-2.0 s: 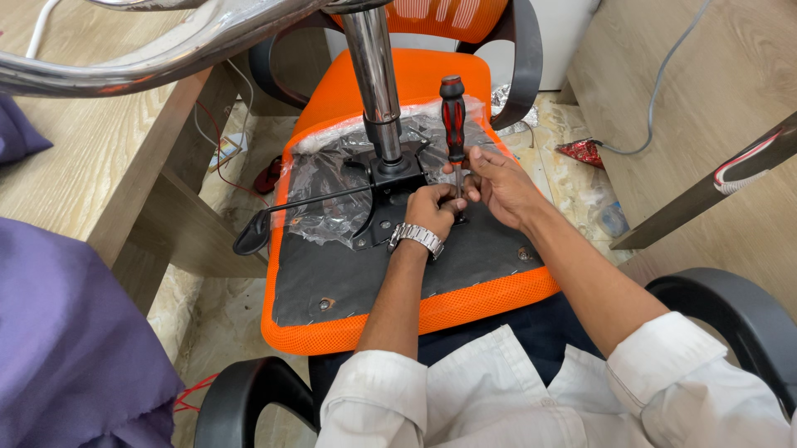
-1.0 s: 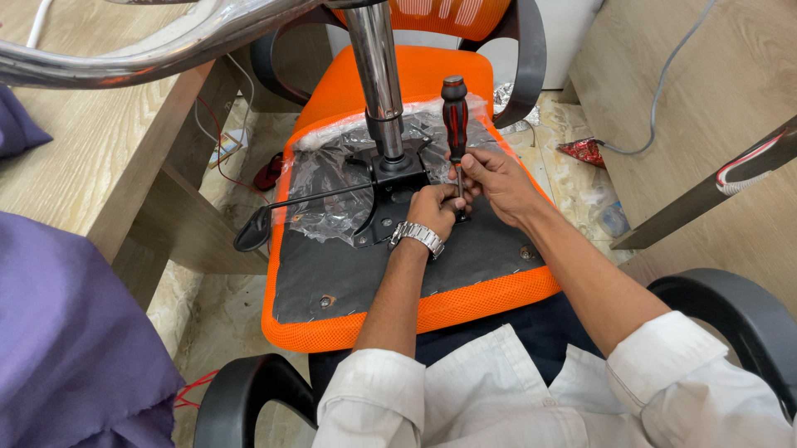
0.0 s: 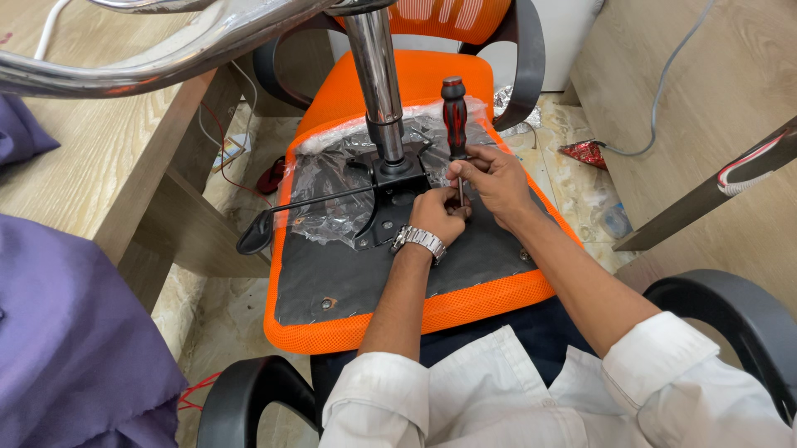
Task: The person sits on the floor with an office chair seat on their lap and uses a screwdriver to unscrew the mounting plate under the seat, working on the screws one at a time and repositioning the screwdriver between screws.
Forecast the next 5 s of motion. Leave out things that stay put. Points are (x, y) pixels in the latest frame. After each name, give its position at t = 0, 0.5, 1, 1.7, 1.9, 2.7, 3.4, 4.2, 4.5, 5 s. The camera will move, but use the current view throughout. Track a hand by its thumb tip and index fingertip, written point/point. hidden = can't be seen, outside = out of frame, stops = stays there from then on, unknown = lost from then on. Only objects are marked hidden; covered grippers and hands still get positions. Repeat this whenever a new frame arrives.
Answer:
red and black screwdriver: (457, 143) (446, 149) (462, 143) (473, 141) (465, 141) (471, 140) (458, 140) (469, 141) (463, 141) (469, 136)
left hand: (465, 211)/(462, 206) (468, 216)/(456, 209) (472, 213)/(460, 200) (474, 203)/(461, 199) (471, 198)/(472, 189) (472, 209)/(460, 201) (469, 203)/(465, 196) (471, 210)/(460, 204) (471, 210)/(461, 201) (468, 207)/(461, 196)
right hand: (456, 164)/(459, 146) (461, 160)/(455, 144) (462, 161)/(458, 148) (469, 153)/(457, 146) (477, 145)/(461, 148) (472, 155)/(460, 146) (471, 160)/(459, 146) (469, 159)/(462, 151) (478, 150)/(463, 151) (479, 150)/(462, 147)

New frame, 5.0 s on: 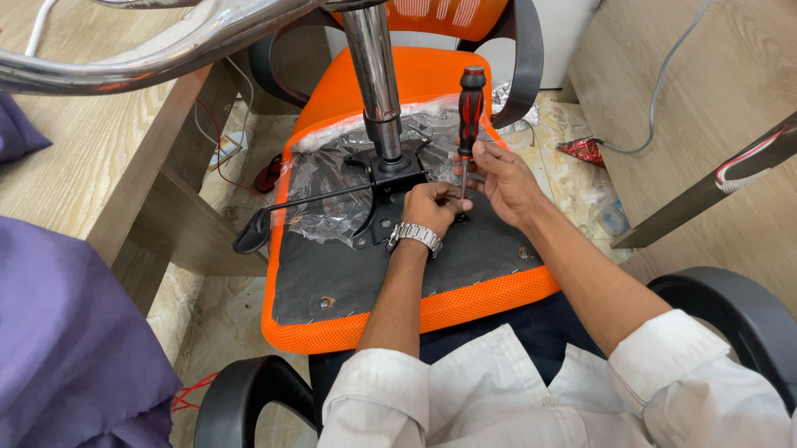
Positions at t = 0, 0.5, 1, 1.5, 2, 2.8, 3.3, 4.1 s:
right hand: (479, 148)/(461, 145) (471, 154)/(456, 147) (496, 132)/(455, 138) (476, 153)/(455, 151) stops

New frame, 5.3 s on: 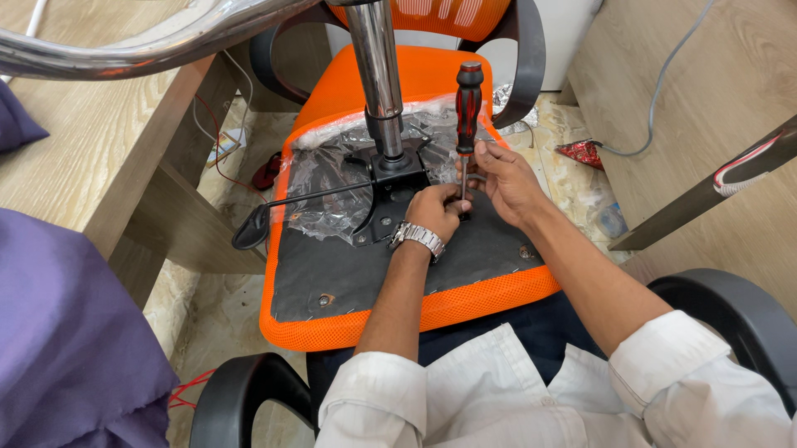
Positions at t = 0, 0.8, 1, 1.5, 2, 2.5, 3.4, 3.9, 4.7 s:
right hand: (480, 144)/(463, 150) (469, 158)/(459, 152) (482, 145)/(461, 144) (482, 143)/(463, 137) (486, 140)/(464, 135) (474, 145)/(456, 141) (477, 140)/(460, 137) (474, 152)/(455, 148) (484, 140)/(465, 133)

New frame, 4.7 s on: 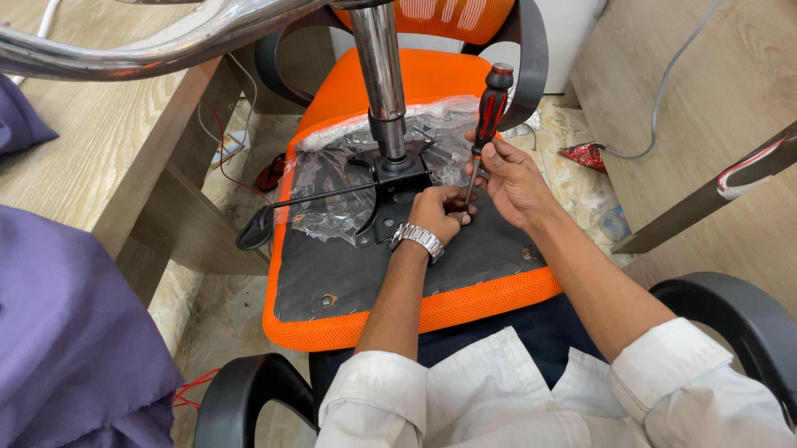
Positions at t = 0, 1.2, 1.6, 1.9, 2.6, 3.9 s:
left hand: (471, 218)/(476, 195) (477, 217)/(460, 207) stops
right hand: (487, 143)/(468, 136) (484, 147)/(468, 143) (481, 156)/(469, 142) (484, 146)/(469, 140) (492, 143)/(472, 134) (471, 162)/(461, 149)

